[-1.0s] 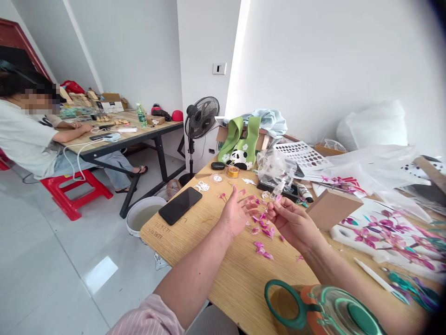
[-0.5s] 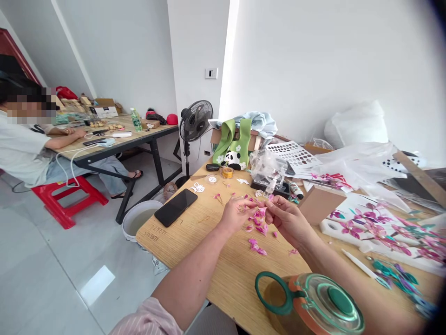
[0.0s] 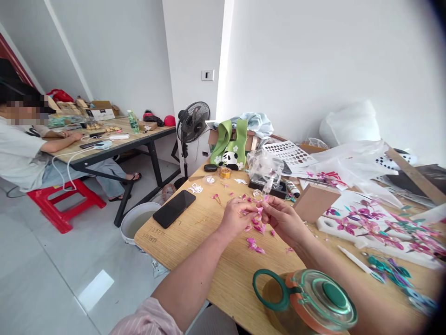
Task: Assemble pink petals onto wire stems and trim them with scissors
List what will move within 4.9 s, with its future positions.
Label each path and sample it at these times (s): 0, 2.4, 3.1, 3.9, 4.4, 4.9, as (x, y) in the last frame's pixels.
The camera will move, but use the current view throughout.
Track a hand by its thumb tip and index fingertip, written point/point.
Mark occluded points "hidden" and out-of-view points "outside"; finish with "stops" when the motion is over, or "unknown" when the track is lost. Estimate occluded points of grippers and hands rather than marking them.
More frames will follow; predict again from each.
red-handled scissors: hidden (432, 328) (291, 242) (289, 241) (279, 239) (275, 240)
pink petal sprig on wire: (263, 205) (258, 218) (259, 214) stops
left hand: (259, 214)/(260, 212) (261, 222)/(262, 224) (262, 220)/(264, 222) (258, 209)/(251, 202) (262, 215)/(260, 216) (262, 216)/(260, 219)
right hand: (263, 204)/(265, 207) (428, 334)/(414, 314) (284, 241)/(287, 244) (283, 238)/(285, 244) (272, 236)/(273, 240) (270, 237)/(271, 242)

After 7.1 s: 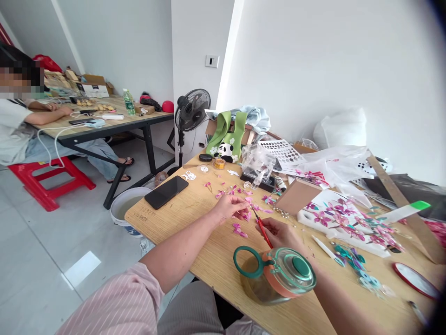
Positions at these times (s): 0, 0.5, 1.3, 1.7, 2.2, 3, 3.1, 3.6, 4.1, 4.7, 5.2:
red-handled scissors: (262, 228) (260, 228) (259, 226) (259, 225) (256, 227) (256, 229) (256, 229) (273, 230) (287, 256) (312, 302) (312, 302)
pink petal sprig on wire: (249, 202) (248, 203) (248, 203) (248, 203) (247, 204) (247, 205) (247, 205) (233, 199) (242, 204) (247, 209) (248, 206)
left hand: (253, 204)/(250, 209) (252, 206)/(247, 208) (252, 206)/(247, 208) (252, 207)/(247, 208) (251, 208)/(246, 209) (248, 210)/(245, 209) (248, 210)/(245, 209) (238, 197)/(236, 198) (248, 203)/(244, 204) (256, 213)/(252, 214) (254, 207)/(250, 211)
right hand: (256, 226)/(256, 229) (257, 226)/(257, 230) (259, 226)/(257, 223) (258, 226)/(257, 223) (256, 225)/(257, 230) (255, 228)/(259, 235) (254, 227)/(258, 235) (272, 234)/(271, 236) unknown

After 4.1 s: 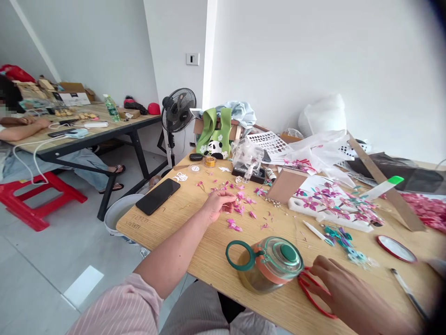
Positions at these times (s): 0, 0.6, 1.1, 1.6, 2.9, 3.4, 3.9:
red-handled scissors: (277, 245) (302, 285) (302, 285) (302, 285) outside outside outside
left hand: (238, 198)/(236, 200) (247, 207)/(244, 208) (245, 201)/(242, 205) (237, 193)/(235, 196) outside outside outside

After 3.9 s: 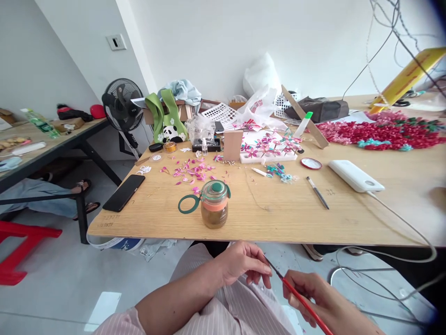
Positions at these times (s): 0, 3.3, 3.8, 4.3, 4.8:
left hand: (274, 270)/(269, 273) (159, 271)/(140, 274) (164, 161)/(170, 163) stops
right hand: (280, 294)/(297, 307) (223, 160)/(222, 162) (181, 164)/(182, 165) (181, 170)/(184, 169) (180, 163)/(181, 164)

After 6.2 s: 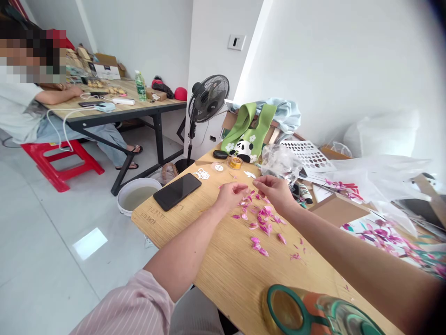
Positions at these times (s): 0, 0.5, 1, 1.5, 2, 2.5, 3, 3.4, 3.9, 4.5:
thin wire stem with pink petal: (252, 183) (246, 197) (247, 197) (248, 198) (249, 198) (248, 198) (247, 199) (249, 201) (255, 198) (260, 197)
left hand: (248, 190)/(248, 188) (243, 195)/(244, 197) unknown
right hand: (251, 181)/(255, 185) (251, 205)/(251, 205) (252, 201)/(250, 204) (253, 201)/(253, 207) (252, 201)/(252, 208) (252, 202)/(252, 208) (250, 206)/(249, 206) (255, 206)/(254, 208) (260, 201)/(260, 204) (262, 198)/(265, 201)

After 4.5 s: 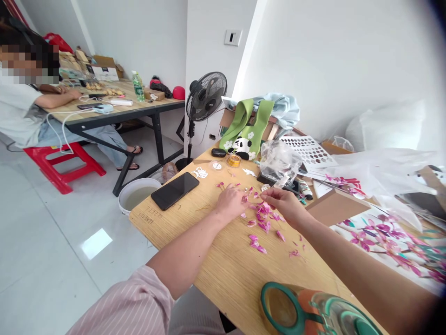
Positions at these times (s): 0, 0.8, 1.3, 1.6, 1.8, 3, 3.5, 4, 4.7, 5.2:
thin wire stem with pink petal: (257, 195) (256, 195) (258, 196) (258, 200) (259, 205) (251, 195) (253, 196) (254, 195) (255, 198) (234, 184)
left hand: (251, 203)/(246, 202) (250, 194)/(250, 198) (247, 190)/(246, 194) (248, 190)/(247, 194) (249, 189)/(247, 193) (257, 195)/(251, 198) (256, 196)/(252, 198) (256, 197)/(252, 201) (257, 200)/(253, 203) (242, 183)/(238, 188)
right hand: (259, 196)/(263, 199) (257, 202)/(261, 203) (260, 203)/(264, 205) (258, 204)/(260, 208) (260, 203)/(262, 209) (256, 200)/(256, 203) (257, 201)/(258, 204) (261, 200)/(262, 206) (264, 203)/(267, 211) (286, 222)/(288, 229)

